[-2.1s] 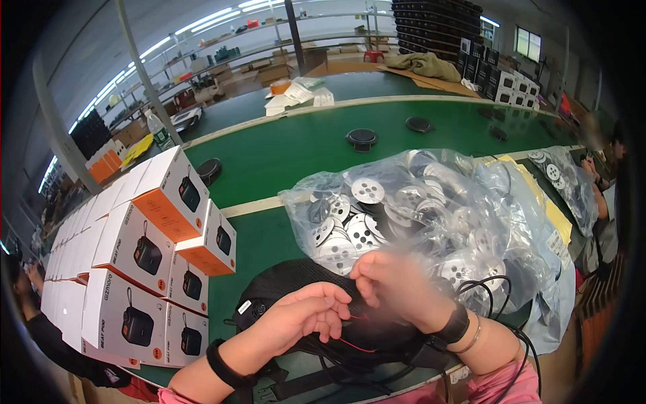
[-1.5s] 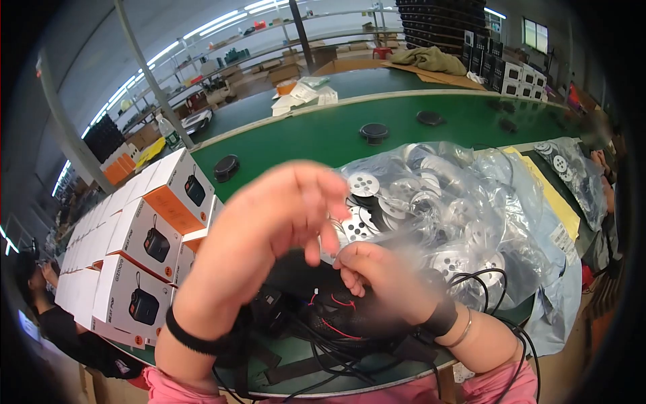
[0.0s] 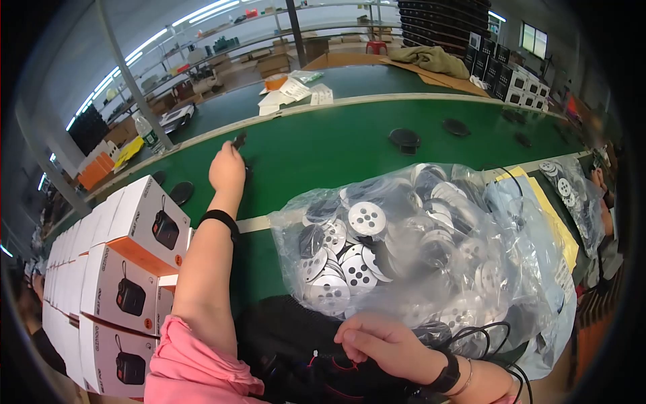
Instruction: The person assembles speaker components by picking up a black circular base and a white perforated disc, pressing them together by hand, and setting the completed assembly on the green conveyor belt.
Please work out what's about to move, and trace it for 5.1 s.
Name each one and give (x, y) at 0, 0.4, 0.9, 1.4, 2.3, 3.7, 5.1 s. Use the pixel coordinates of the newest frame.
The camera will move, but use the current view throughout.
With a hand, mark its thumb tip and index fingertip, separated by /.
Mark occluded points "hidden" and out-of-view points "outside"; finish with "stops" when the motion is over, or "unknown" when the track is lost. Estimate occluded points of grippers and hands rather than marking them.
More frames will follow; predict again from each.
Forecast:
black circular base: (238, 141) (301, 102) (337, 373) outside (326, 401) outside (308, 394)
black perforated adhesive pad: hidden hidden (403, 251) (344, 326) (322, 347) stops
left hand: (234, 148)/(231, 148) (242, 101)/(262, 89) (303, 372)/(324, 358) (319, 380)/(322, 369) (325, 373)/(324, 367) (318, 368)/(315, 369) (283, 343)/(290, 352)
right hand: (349, 338)/(338, 342) (396, 312)/(395, 291) (400, 259)/(407, 253) (380, 339)/(380, 331) (341, 374)/(339, 370) (330, 380)/(333, 370) (360, 374)/(345, 371)

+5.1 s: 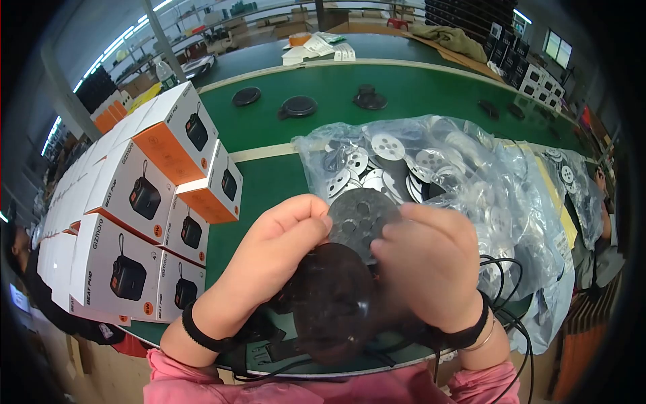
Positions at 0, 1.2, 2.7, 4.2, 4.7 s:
black circular base: (333, 301) (355, 268) (348, 277) (361, 286) (367, 286)
black perforated adhesive pad: (361, 220) (374, 258) (358, 270) (374, 277) (380, 277)
left hand: (322, 217)/(328, 229) (337, 232)/(374, 244) (346, 318)/(365, 261) (357, 316)/(361, 288) (358, 317)/(360, 291)
right hand: (397, 261)/(388, 244) (418, 290)/(413, 276) (407, 306)/(399, 291) (412, 308)/(412, 291) (408, 303)/(414, 292)

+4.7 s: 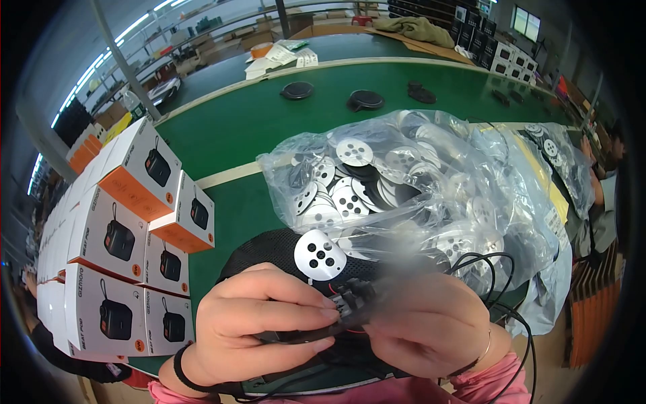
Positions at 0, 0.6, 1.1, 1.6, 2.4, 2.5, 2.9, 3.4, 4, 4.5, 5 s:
black circular base: (328, 316) (332, 308) (328, 284) (328, 292) (321, 262) (322, 264) (321, 264) (327, 271) (323, 241) (219, 53) (209, 146)
left hand: (324, 347)/(319, 323) (330, 332)/(339, 306) (326, 308)/(333, 282) (299, 267)/(328, 261) (269, 247)/(302, 234) (271, 247)/(302, 234) (275, 251)/(302, 234) (270, 240)/(308, 234) (271, 247)/(276, 204) (192, 68)/(190, 66) (229, 136)/(230, 134)
right hand: (377, 327)/(379, 320) (365, 321)/(381, 304) (368, 292)/(383, 280) (360, 284)/(368, 272) (366, 273)/(363, 257) (366, 273)/(362, 259) (370, 272)/(370, 256) (355, 306)/(332, 251) (349, 280)/(346, 223) (357, 267)/(348, 240) (348, 275)/(340, 250)

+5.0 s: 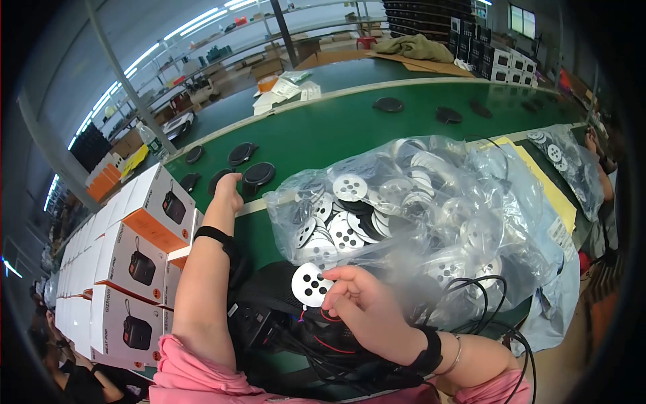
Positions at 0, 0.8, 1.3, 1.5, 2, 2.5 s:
black circular base: (222, 182) (244, 169) stops
white perforated backing disc: (314, 284) (328, 320) (446, 390) hidden hidden hidden
left hand: (238, 173)/(240, 172) (295, 326)/(302, 304) (303, 338)/(313, 313) (301, 339)/(317, 313) (307, 331)/(319, 303) (308, 334)/(317, 310)
right hand: (333, 302)/(326, 280) (353, 344)/(341, 327) (450, 382)/(446, 385) (470, 375)/(466, 375) (473, 350)/(470, 346) outside

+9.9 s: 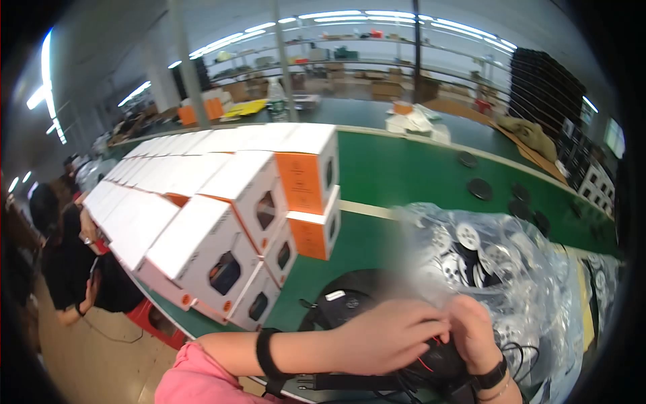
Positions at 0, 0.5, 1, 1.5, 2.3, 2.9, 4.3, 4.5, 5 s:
left hand: (421, 350)/(447, 329) outside unknown

